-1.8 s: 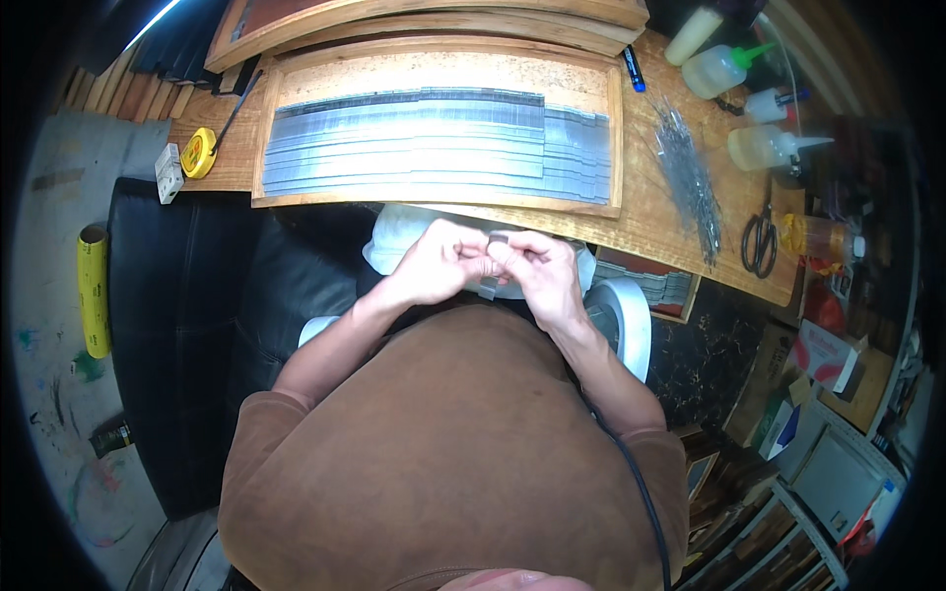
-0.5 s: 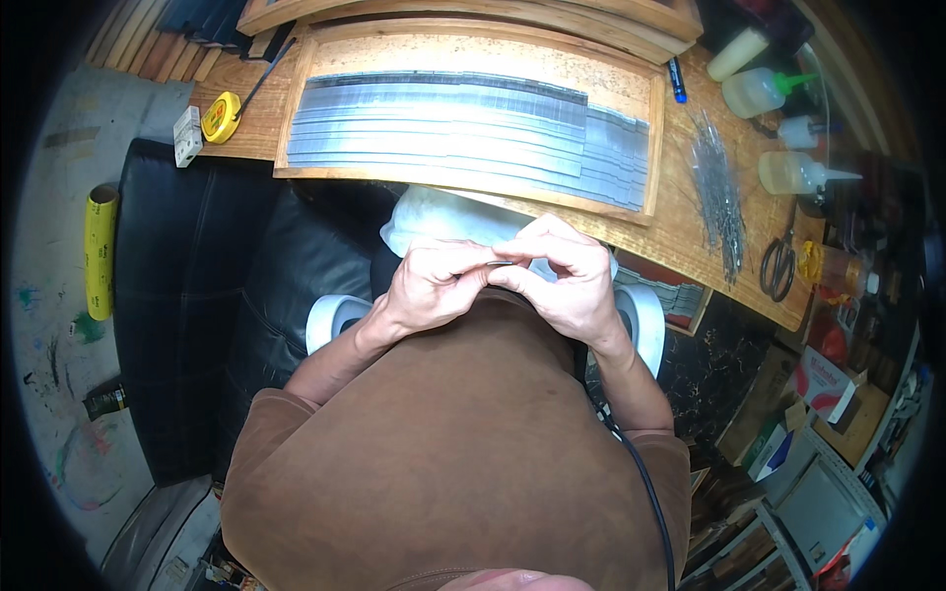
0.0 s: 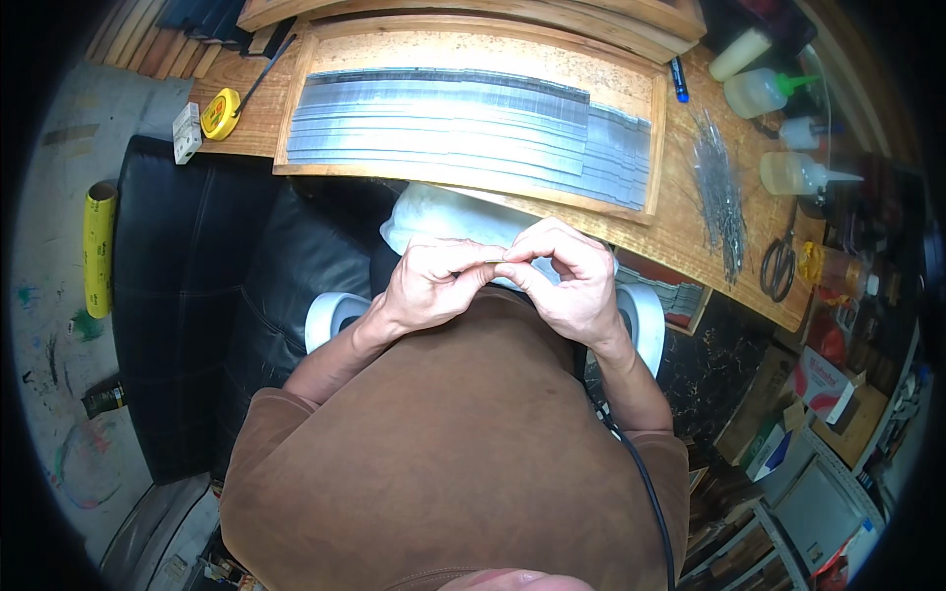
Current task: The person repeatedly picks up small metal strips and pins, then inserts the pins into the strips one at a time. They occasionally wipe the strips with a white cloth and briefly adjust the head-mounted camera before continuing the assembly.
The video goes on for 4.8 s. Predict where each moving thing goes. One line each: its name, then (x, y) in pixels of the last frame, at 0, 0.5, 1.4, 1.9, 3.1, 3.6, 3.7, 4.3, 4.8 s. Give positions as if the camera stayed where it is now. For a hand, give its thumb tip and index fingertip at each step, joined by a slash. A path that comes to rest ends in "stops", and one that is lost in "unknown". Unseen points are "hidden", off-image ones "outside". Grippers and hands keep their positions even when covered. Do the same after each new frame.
flat strip of metal pins: (497, 263) (497, 264) (495, 260) (507, 253) (516, 266) (491, 268) stops
left hand: (496, 270)/(513, 253) (498, 271)/(513, 254) (498, 267)/(510, 250) (507, 255)/(527, 241) (532, 253)/(537, 256) (497, 272)/(512, 261) (495, 275)/(509, 263) (488, 269)/(501, 254) (493, 275)/(505, 258)
right hand: (503, 268)/(510, 259) (505, 269)/(511, 261) (506, 264)/(513, 259) (673, 221)/(677, 216) (529, 234)/(519, 234) (496, 273)/(497, 257) (491, 275)/(493, 261) (495, 267)/(501, 259) (496, 273)/(506, 266)

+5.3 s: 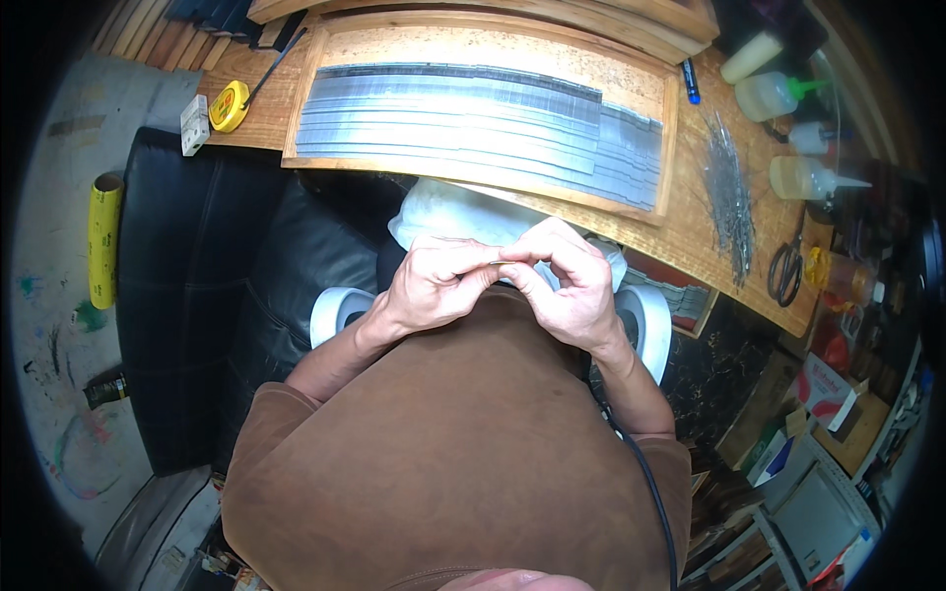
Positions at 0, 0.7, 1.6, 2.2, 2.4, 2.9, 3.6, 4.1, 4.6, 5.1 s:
flat strip of metal pins: (500, 263) (504, 264) (503, 264) (503, 264) (503, 263) (501, 263) (522, 246) (551, 217) (543, 240) (526, 261)
left hand: (502, 271)/(516, 252) (506, 271)/(519, 259) (506, 270)/(518, 259) (506, 269)/(519, 258) (504, 270)/(518, 257) (503, 269)/(518, 256) (524, 251)/(546, 238) (551, 228)/(576, 212) (552, 252)/(565, 245) (541, 251)/(547, 255)
right hand: (505, 270)/(507, 257) (506, 272)/(518, 251) (509, 271)/(523, 266) stops

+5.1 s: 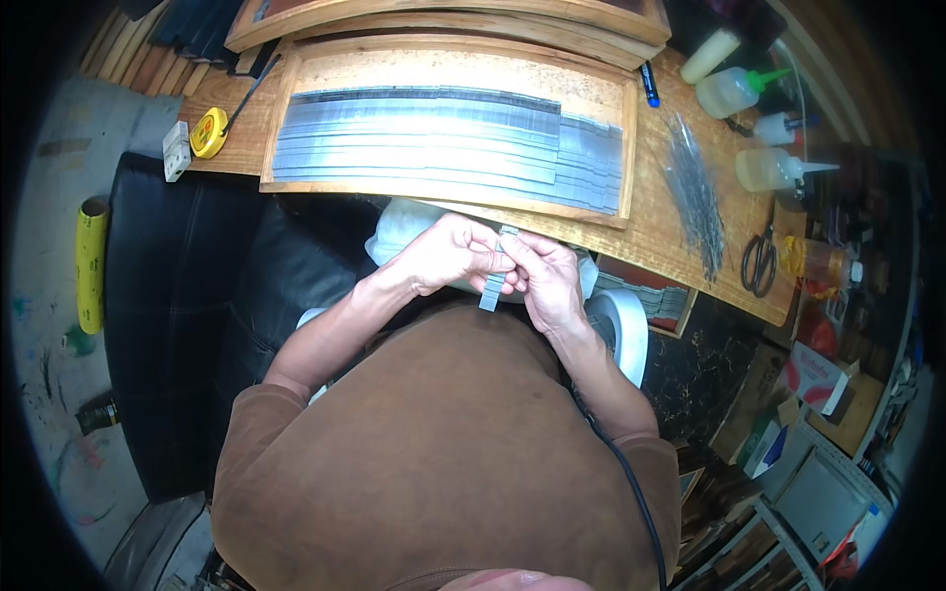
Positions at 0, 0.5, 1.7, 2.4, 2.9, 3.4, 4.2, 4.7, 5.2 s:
flat strip of metal pins: (497, 272) (477, 269) (475, 276) (468, 282) (474, 278) stops
left hand: (510, 261)/(517, 265) (472, 274)/(483, 275) (482, 284)/(498, 271) (476, 286)/(495, 271) (477, 284)/(497, 269) (472, 285)/(491, 264) (478, 284)/(496, 266) stops
right hand: (507, 238)/(498, 240) (473, 280)/(475, 263) (477, 283)/(477, 268) (474, 289)/(473, 272) (486, 272)/(477, 262) (483, 284)/(486, 270) (481, 285)/(489, 274) (482, 281)/(489, 273) (502, 273)/(504, 269)

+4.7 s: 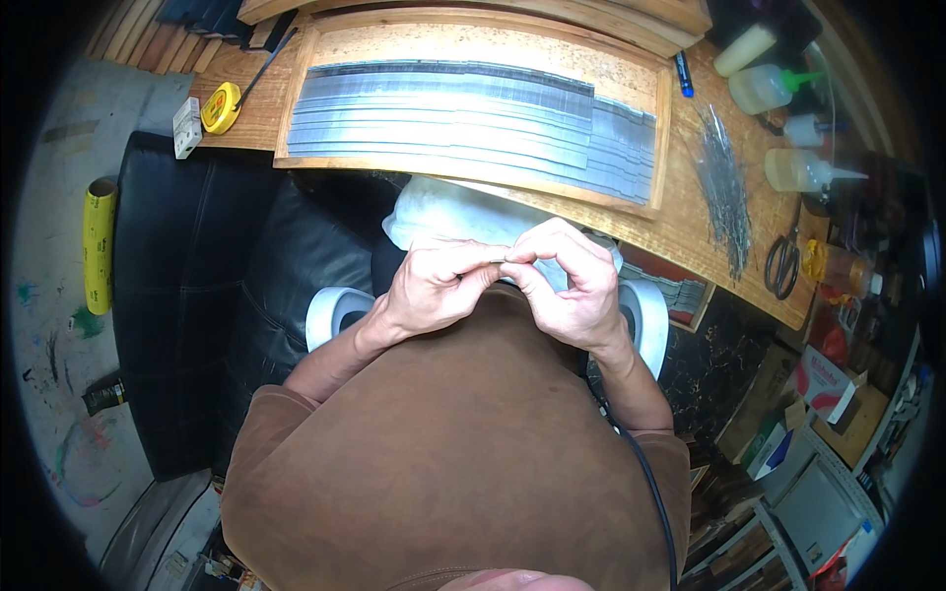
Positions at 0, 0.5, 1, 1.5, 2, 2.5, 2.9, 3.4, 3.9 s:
flat strip of metal pins: (500, 263) (503, 260) (526, 247) (520, 209) (523, 204) (492, 257) stops
left hand: (500, 269)/(520, 251) (502, 265)/(525, 247) (519, 256)/(545, 236) (517, 220)/(549, 203) (531, 217)/(557, 201) (501, 265)/(513, 258) (499, 270)/(513, 259) (498, 271)/(513, 258) (494, 269)/(509, 252)
right hand: (506, 267)/(515, 259) (528, 260)/(531, 256) (551, 252)/(554, 246) (526, 221)/(525, 201) (532, 211)/(535, 198) (495, 268)/(497, 247) (496, 275)/(497, 258) (496, 273)/(495, 257) (502, 267)/(509, 258)

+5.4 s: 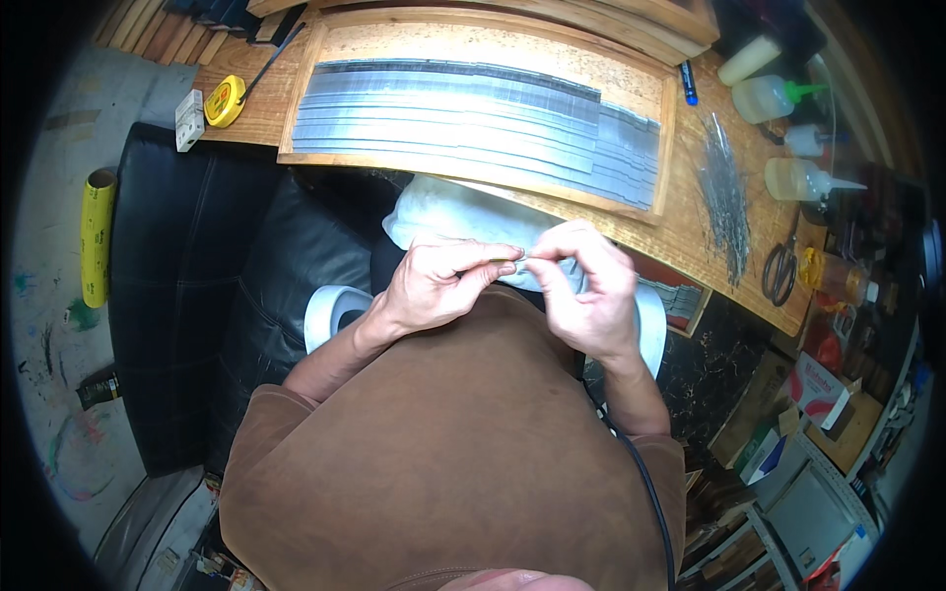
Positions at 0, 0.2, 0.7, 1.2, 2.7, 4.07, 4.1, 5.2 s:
flat strip of metal pins: (504, 260) (503, 261) (530, 239) (519, 249) (509, 270) (512, 265) (512, 265) (544, 204)
left hand: (500, 269)/(518, 252) (502, 265)/(525, 250) (520, 241)/(551, 221) (519, 259)/(531, 249) (515, 277)/(535, 266) (521, 276)/(542, 255) (520, 275)/(541, 255) (548, 213)/(576, 198)
right hand: (540, 258)/(543, 254) (661, 237)/(664, 231) (533, 240)/(532, 219) (523, 250)/(525, 237) (517, 280)/(517, 261) (516, 272)/(520, 259) (517, 272)/(520, 259) (551, 211)/(552, 195)

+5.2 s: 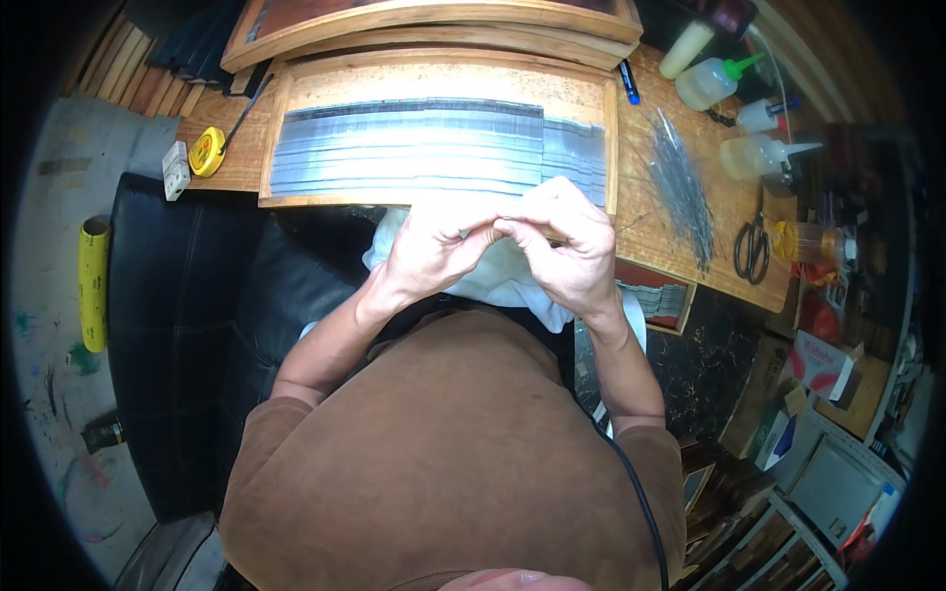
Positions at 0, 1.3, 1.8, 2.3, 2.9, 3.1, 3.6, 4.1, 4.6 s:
flat strip of metal pins: (498, 219) (480, 272) (478, 272) (477, 275) (461, 276) (452, 266) (434, 266) (426, 245) (186, 33)
left hand: (505, 226)/(528, 209) (485, 276)/(502, 269) (484, 281)/(498, 271) (483, 281)/(494, 274) (465, 278)/(463, 285) (455, 273)/(458, 274) (445, 264)/(462, 247) (429, 246)/(438, 231) (146, 50)/(167, 5)
right hand: (505, 224)/(502, 209) (485, 280)/(486, 266) (482, 281)/(483, 265) (482, 281)/(483, 266) (468, 281)/(462, 264) (457, 273)/(453, 258) (444, 265)/(438, 251) (464, 249)/(478, 197) unknown

